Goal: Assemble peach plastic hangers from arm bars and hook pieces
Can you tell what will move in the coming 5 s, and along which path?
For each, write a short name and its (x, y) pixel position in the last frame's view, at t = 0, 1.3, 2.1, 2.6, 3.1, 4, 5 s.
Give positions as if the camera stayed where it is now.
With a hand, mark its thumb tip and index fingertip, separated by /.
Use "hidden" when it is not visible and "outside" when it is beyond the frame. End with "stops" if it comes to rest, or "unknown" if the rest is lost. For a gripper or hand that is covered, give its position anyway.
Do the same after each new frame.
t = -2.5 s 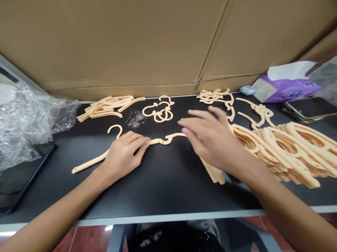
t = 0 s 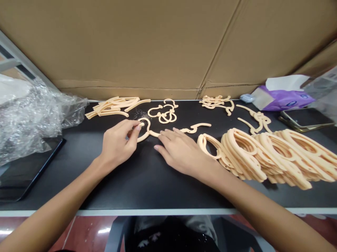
peach folding hanger: (153, 133) (183, 128) (188, 129) (189, 129) (188, 129) stops
peach curved hanger end piece: (141, 125) (147, 138) (151, 139) stops
left hand: (139, 127)/(141, 126) (148, 138)/(150, 138) (150, 140)/(153, 140) (149, 140)/(152, 141) (150, 140)/(151, 141) stops
right hand: (157, 146)/(158, 141) (173, 134)/(170, 138) (164, 138)/(160, 140) (166, 138)/(160, 140) (167, 138)/(161, 143) stops

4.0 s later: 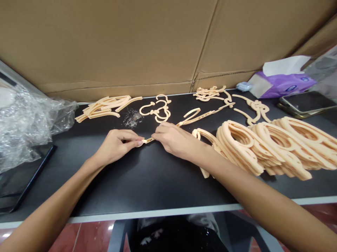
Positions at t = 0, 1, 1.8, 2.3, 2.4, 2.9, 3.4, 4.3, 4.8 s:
peach folding hanger: (180, 125) (180, 124) (180, 123) (179, 122) (178, 122) (180, 124) (183, 126) (163, 102) (144, 84)
peach curved hanger end piece: (142, 142) (140, 142) (142, 141) (144, 142) (144, 142) (144, 141) (142, 141) (122, 128) (107, 122)
left hand: (144, 143)/(145, 142) (144, 142)/(144, 142) (141, 140)/(144, 143) (144, 142)/(146, 146) (144, 142)/(146, 147) (143, 142)/(144, 145) (142, 143)/(144, 141) (127, 126)/(128, 125) (112, 120)/(113, 117)
right hand: (159, 137)/(155, 143) (160, 138)/(156, 143) (158, 136)/(154, 142) (160, 137)/(154, 144) (160, 138)/(155, 144) (159, 137)/(155, 145) (159, 138)/(155, 144) (159, 129)/(151, 131) (185, 92)/(176, 102)

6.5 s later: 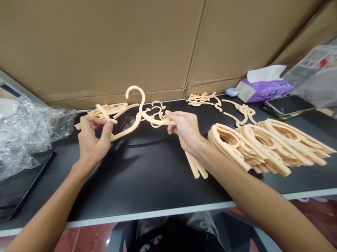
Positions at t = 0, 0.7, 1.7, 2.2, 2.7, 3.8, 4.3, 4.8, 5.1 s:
peach folding hanger: (140, 114) (142, 111) (142, 170) (150, 178) (150, 177) (137, 155) (150, 164) (206, 152) (201, 154)
right hand: (164, 112)/(164, 117) (168, 110)/(166, 116) (152, 146)/(149, 148) (157, 139)/(160, 143) (161, 146)/(156, 145) (145, 167)/(141, 147) (164, 173)/(162, 160) (212, 167)/(223, 161) (202, 165)/(218, 166)

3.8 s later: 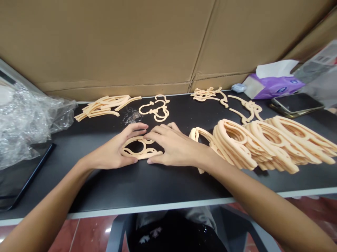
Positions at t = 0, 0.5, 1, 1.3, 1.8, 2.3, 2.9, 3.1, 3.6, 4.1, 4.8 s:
peach folding hanger: (140, 148) (154, 158) (214, 147) (207, 149) (204, 150) (203, 150) (204, 152) (202, 152) stops
left hand: (139, 158)/(148, 128) (142, 143)/(142, 123) (150, 155)/(154, 140) (151, 159)/(156, 145) (154, 160)/(159, 150) (182, 164)/(188, 159) (183, 168)/(193, 159) stops
right hand: (148, 161)/(144, 141) (168, 167)/(167, 154) (220, 162)/(231, 156) (208, 161)/(225, 161) (215, 141)/(210, 140) (199, 129)/(190, 127) (200, 133)/(186, 134) (200, 134)/(187, 135) (199, 134)/(183, 137) (200, 137)/(186, 143) (200, 141)/(189, 148)

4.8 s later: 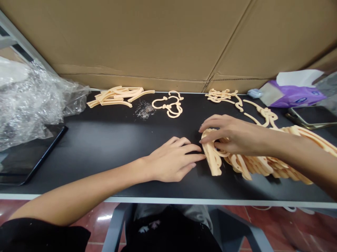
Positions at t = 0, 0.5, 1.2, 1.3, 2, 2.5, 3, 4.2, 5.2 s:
peach folding hanger: (213, 150) (214, 150) (214, 151) (215, 151) (217, 148) (219, 148) (223, 147) (220, 163) (220, 163)
peach hanger arm bar: (117, 103) (117, 103) (117, 103) (117, 103) (117, 103) (117, 103) (117, 103) (118, 101) (130, 110)
peach hanger hook: (172, 113) (172, 113) (172, 113) (172, 113) (172, 113) (172, 113) (172, 113) (172, 113) (171, 124)
peach hanger hook: (179, 111) (179, 111) (179, 111) (179, 111) (179, 111) (179, 111) (179, 111) (179, 111) (171, 112)
left hand: (196, 165)/(205, 157) (196, 165)/(206, 157) (196, 165)/(207, 156) (196, 165)/(206, 156) (195, 165)/(208, 160) (196, 165)/(207, 159) (195, 165)/(206, 159) (125, 107)/(132, 102) (136, 110)/(138, 111)
right hand: (214, 141)/(201, 146) (217, 158)/(215, 149) (221, 171)/(222, 166) (220, 170)/(223, 164) (217, 169)/(218, 165) (217, 167)/(219, 164) (217, 171)/(223, 164) (217, 165)/(224, 158) (177, 123)/(177, 127)

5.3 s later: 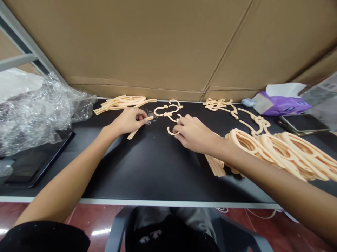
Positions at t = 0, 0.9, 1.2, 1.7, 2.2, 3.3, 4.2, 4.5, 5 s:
peach hanger arm bar: (139, 126) (154, 125) (150, 123) (156, 127) (158, 129) (160, 132) stops
peach hanger hook: (172, 132) (177, 131) (174, 132) (178, 135) (183, 136) (188, 130) stops
peach hanger hook: (173, 120) (178, 126) stops
left hand: (147, 120)/(147, 120) (156, 129)/(158, 130) (161, 132)/(162, 133) (169, 134)/(169, 135) (171, 138)/(172, 138) (172, 141)/(174, 142) (175, 141)/(174, 146) (172, 139)/(173, 144) (172, 141)/(172, 147)
right hand: (177, 132)/(177, 135) (183, 128)/(179, 132) (181, 135)/(179, 137) (184, 139)/(184, 146) (186, 139)/(190, 147) (187, 137)/(186, 142) (186, 134)/(186, 139) (188, 135)/(186, 140) (186, 137)/(186, 141)

